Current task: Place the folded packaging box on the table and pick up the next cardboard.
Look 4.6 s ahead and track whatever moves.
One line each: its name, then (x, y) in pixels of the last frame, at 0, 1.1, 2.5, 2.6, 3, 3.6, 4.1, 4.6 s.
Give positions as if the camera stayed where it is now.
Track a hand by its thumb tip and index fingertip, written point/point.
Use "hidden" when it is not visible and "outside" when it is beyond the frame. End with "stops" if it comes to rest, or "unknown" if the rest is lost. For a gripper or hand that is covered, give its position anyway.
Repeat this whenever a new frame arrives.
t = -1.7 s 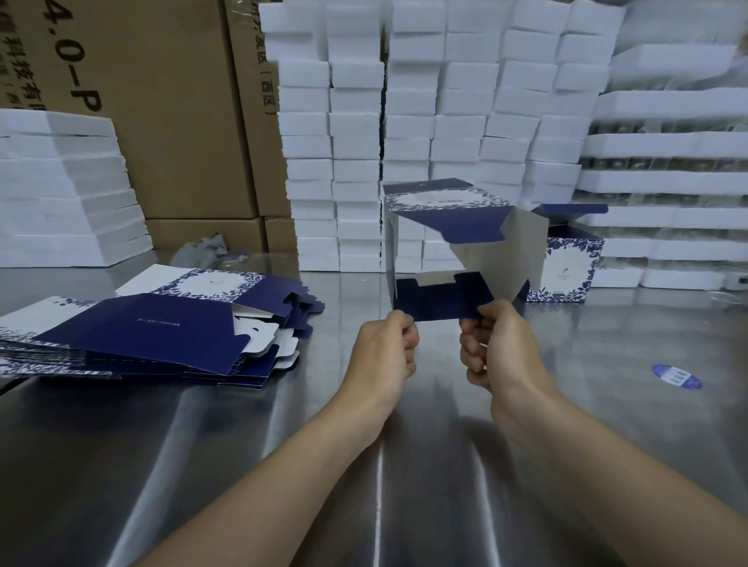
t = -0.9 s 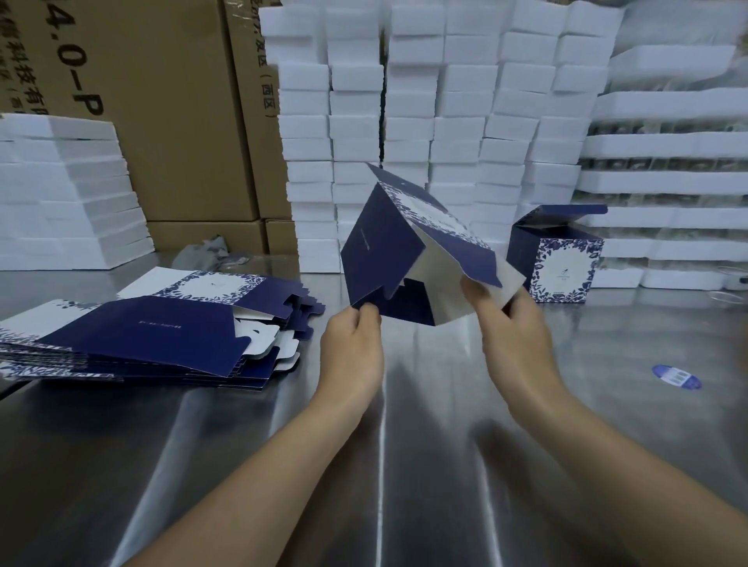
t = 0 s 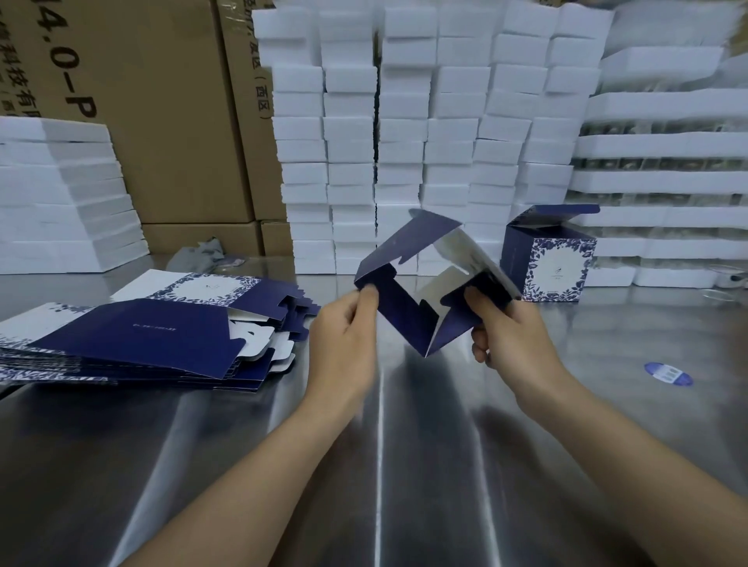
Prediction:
navy floral packaging box: (430, 281) (446, 259) (434, 258) (435, 264) (437, 261) (435, 274) (423, 301) (416, 304)
left hand: (374, 288)/(350, 325) (410, 330)/(410, 347) (406, 324)/(400, 349) (403, 323)/(399, 347) (392, 327)/(396, 341) (392, 328)/(412, 353) (351, 266)/(375, 266) (381, 288)/(377, 304)
right hand: (469, 291)/(447, 306) (427, 321)/(430, 348) (444, 328)/(447, 346) (445, 324)/(448, 344) (462, 322)/(469, 338) (473, 292)/(471, 289) (475, 273)/(461, 275) (464, 272)/(472, 241)

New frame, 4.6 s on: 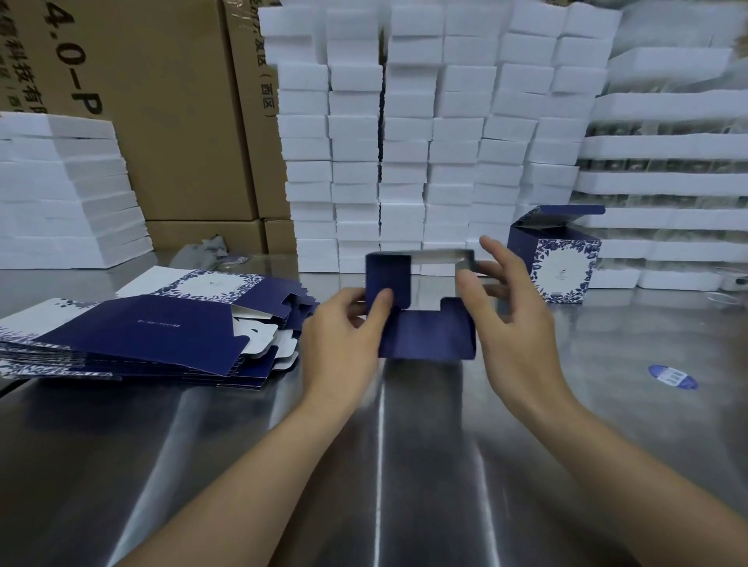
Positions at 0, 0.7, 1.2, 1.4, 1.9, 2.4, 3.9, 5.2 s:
navy floral packaging box: (421, 304) (399, 287) (399, 265) (412, 259) (427, 256) (421, 254) (429, 278) (415, 262)
left hand: (385, 288)/(381, 303) (362, 300)/(371, 306) (379, 306)/(386, 311) (385, 301)/(396, 311) (398, 312)/(403, 336) (415, 317)/(415, 352) (393, 322)/(400, 342) (411, 281)/(398, 266)
right hand: (470, 272)/(477, 241) (443, 302)/(465, 249) (435, 312)/(423, 339) (446, 316)/(440, 339) (439, 318)/(438, 344) (432, 329)/(435, 351) (443, 305)/(462, 284) (448, 296)/(460, 251)

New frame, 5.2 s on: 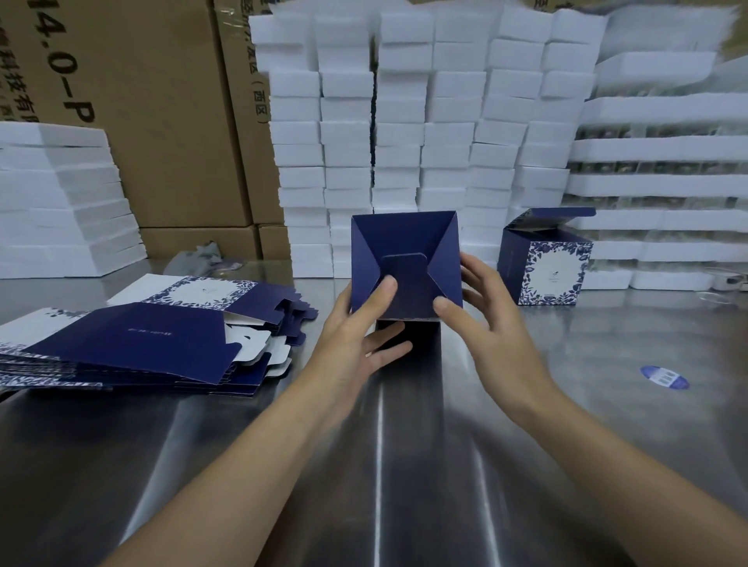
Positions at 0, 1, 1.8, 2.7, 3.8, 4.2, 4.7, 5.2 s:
navy floral packaging box: (406, 267) (422, 282) (426, 263) (426, 264) (410, 267) (421, 279) (423, 298) (409, 323)
left hand: (401, 286)/(389, 271) (403, 324)/(376, 281) (417, 321)/(398, 316) (387, 327)/(392, 349) (405, 330)/(404, 357) (403, 338)/(403, 361) (383, 325)/(383, 301) (390, 297)/(370, 301)
right hand: (439, 300)/(450, 255) (437, 317)/(453, 301) (428, 326)/(424, 347) (445, 329)/(448, 346) (431, 327)/(436, 347) (434, 317)/(453, 298) (447, 324)/(442, 311) (431, 302)/(434, 322)

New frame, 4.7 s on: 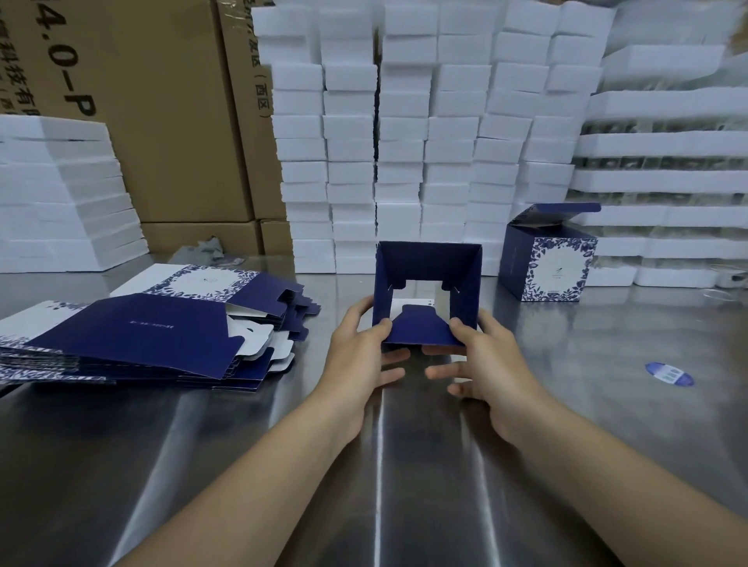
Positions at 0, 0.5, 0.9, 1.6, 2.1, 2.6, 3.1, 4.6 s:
navy floral packaging box: (427, 293) (413, 318) (417, 323) (417, 317) (417, 316) (419, 312) (419, 305) (423, 357)
left hand: (386, 320)/(386, 296) (394, 292)/(373, 297) (387, 294)/(375, 310) (410, 324)/(367, 298) (406, 321)/(356, 284) (402, 288)/(373, 278) (354, 274)/(360, 269) (349, 250)/(354, 311)
right hand: (451, 320)/(446, 306) (435, 297)/(438, 317) (439, 301)/(444, 323) (414, 336)/(441, 308) (423, 328)/(426, 319) (441, 293)/(420, 305) unknown

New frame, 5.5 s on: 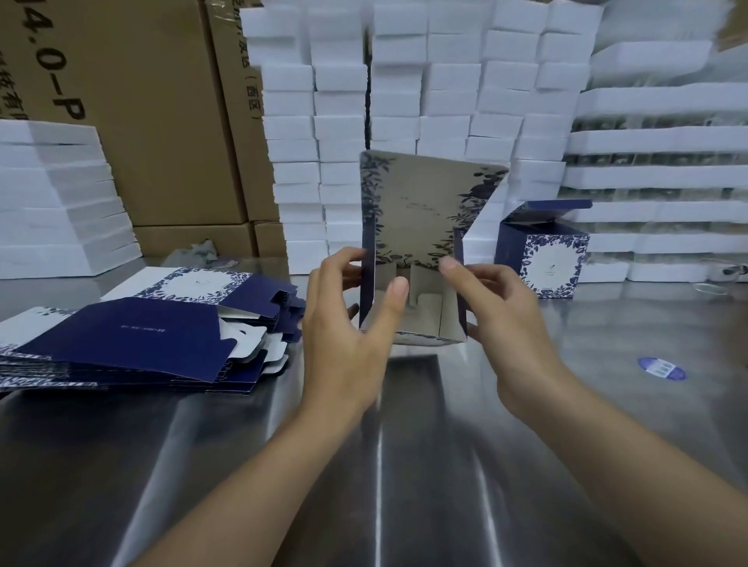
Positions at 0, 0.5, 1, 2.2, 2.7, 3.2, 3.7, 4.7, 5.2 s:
navy floral packaging box: (417, 281) (400, 281) (402, 298) (497, 319) (494, 308) (458, 288) (437, 310) (397, 267) (431, 262)
left hand: (395, 277)/(372, 253) (325, 268)/(328, 286) (314, 290)/(320, 286) (400, 310)/(398, 325) (401, 308)/(406, 293) (420, 287)/(411, 252) (397, 288)/(388, 272) (385, 298)/(385, 307) (412, 307)/(417, 337)
right hand: (446, 257)/(456, 268) (474, 258)/(462, 299) (478, 285)/(465, 281) (460, 348)/(445, 340) (457, 326)/(435, 307) (436, 267)/(423, 247) (415, 310)/(405, 287) (406, 310)/(390, 343) (428, 310)/(414, 337)

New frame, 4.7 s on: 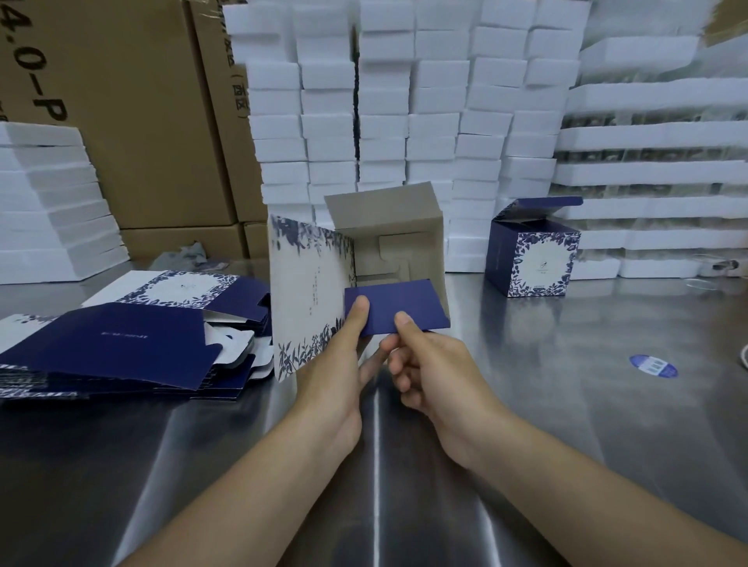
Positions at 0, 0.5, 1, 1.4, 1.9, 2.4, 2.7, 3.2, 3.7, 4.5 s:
navy floral packaging box: (386, 269) (419, 262) (401, 260) (398, 259) (405, 263) (390, 260) (400, 260) (401, 270) (398, 258) (411, 284)
left hand: (373, 301)/(374, 309) (401, 310)/(407, 340) (399, 309)/(405, 341) (404, 311)/(409, 352) (397, 316)/(409, 349) (394, 318)/(391, 348) (378, 307)/(379, 339) (374, 312)/(380, 341) (368, 309)/(377, 338) (351, 320)/(351, 346)
right hand: (395, 312)/(379, 346) (418, 311)/(403, 339) (404, 304)/(396, 341) (405, 310)/(398, 344) (394, 308)/(392, 346) (408, 314)/(402, 342) (417, 315)/(410, 337) (411, 311)/(410, 341) (425, 306)/(413, 336) (532, 235)/(491, 248)

